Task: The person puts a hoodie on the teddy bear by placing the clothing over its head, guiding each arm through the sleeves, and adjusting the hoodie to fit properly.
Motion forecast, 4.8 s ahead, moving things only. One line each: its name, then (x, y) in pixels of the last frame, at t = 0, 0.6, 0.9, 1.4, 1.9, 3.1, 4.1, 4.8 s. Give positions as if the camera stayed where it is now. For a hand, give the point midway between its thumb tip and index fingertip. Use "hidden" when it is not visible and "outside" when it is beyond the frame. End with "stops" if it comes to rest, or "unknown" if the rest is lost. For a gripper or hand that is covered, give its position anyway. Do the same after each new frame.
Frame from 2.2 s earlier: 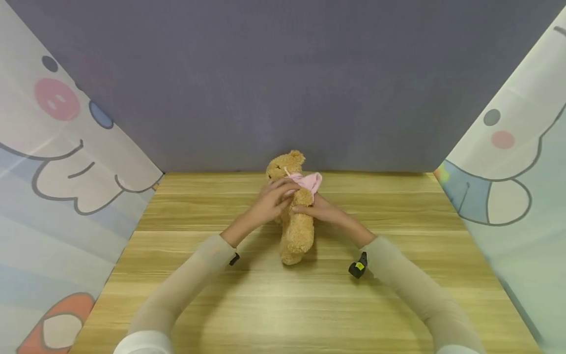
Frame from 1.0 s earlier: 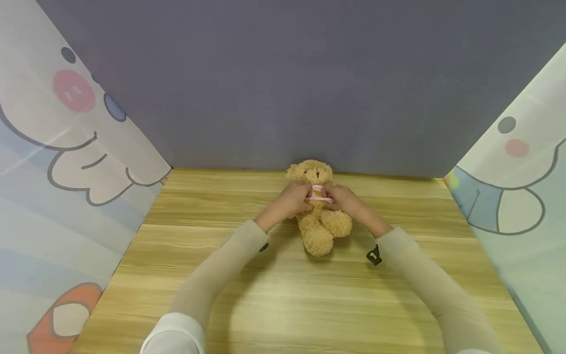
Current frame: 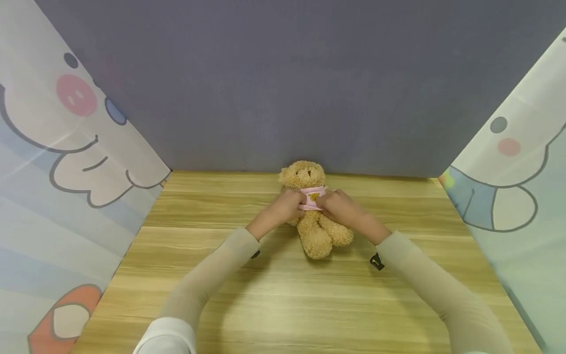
left hand: (302, 211) (297, 205) (296, 212) (301, 218) (297, 196) (292, 203) (289, 194) (285, 192)
right hand: (322, 212) (318, 210) (310, 209) (318, 219) (316, 206) (306, 201) (308, 205) (304, 210)

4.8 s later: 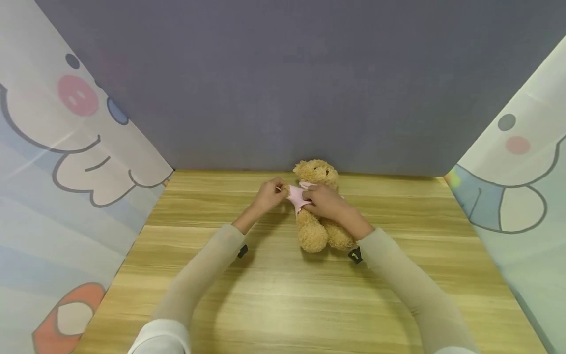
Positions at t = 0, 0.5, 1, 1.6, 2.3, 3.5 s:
tan teddy bear: (317, 204) (316, 202) (315, 203) (312, 203) (300, 202) (290, 201)
left hand: (286, 189) (285, 188) (298, 205) (291, 211) (298, 204) (300, 199)
right hand: (306, 207) (303, 215) (309, 206) (322, 207) (317, 206) (312, 203)

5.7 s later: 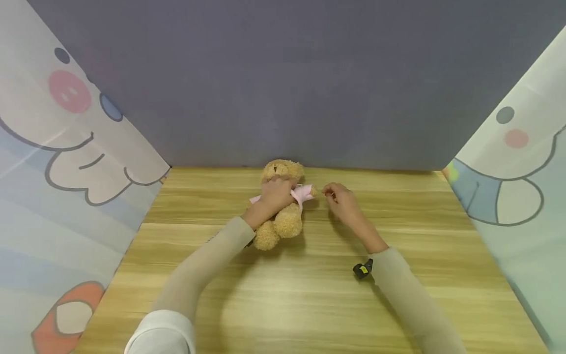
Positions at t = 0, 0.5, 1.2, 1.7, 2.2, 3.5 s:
tan teddy bear: (281, 202) (281, 204) (284, 210) (288, 213) (291, 215) (286, 210)
small pink hoodie: (295, 195) (294, 198) (284, 198) (288, 206) (293, 212) (288, 204)
left hand: (301, 192) (297, 198) (287, 215) (292, 220) (285, 200) (277, 200)
right hand: (320, 196) (316, 193) (303, 198) (300, 220) (308, 232) (298, 207)

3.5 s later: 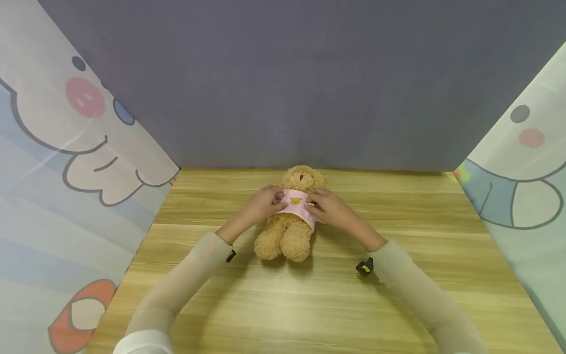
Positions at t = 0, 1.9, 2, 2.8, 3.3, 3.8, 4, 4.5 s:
tan teddy bear: (294, 211) (299, 208) (300, 204) (297, 202) (300, 205) (310, 194) (312, 195) (314, 197)
small pink hoodie: (295, 206) (298, 200) (298, 197) (295, 194) (298, 196) (309, 186) (311, 186) (314, 191)
left hand: (284, 202) (278, 220) (280, 214) (273, 208) (293, 213) (300, 206) stops

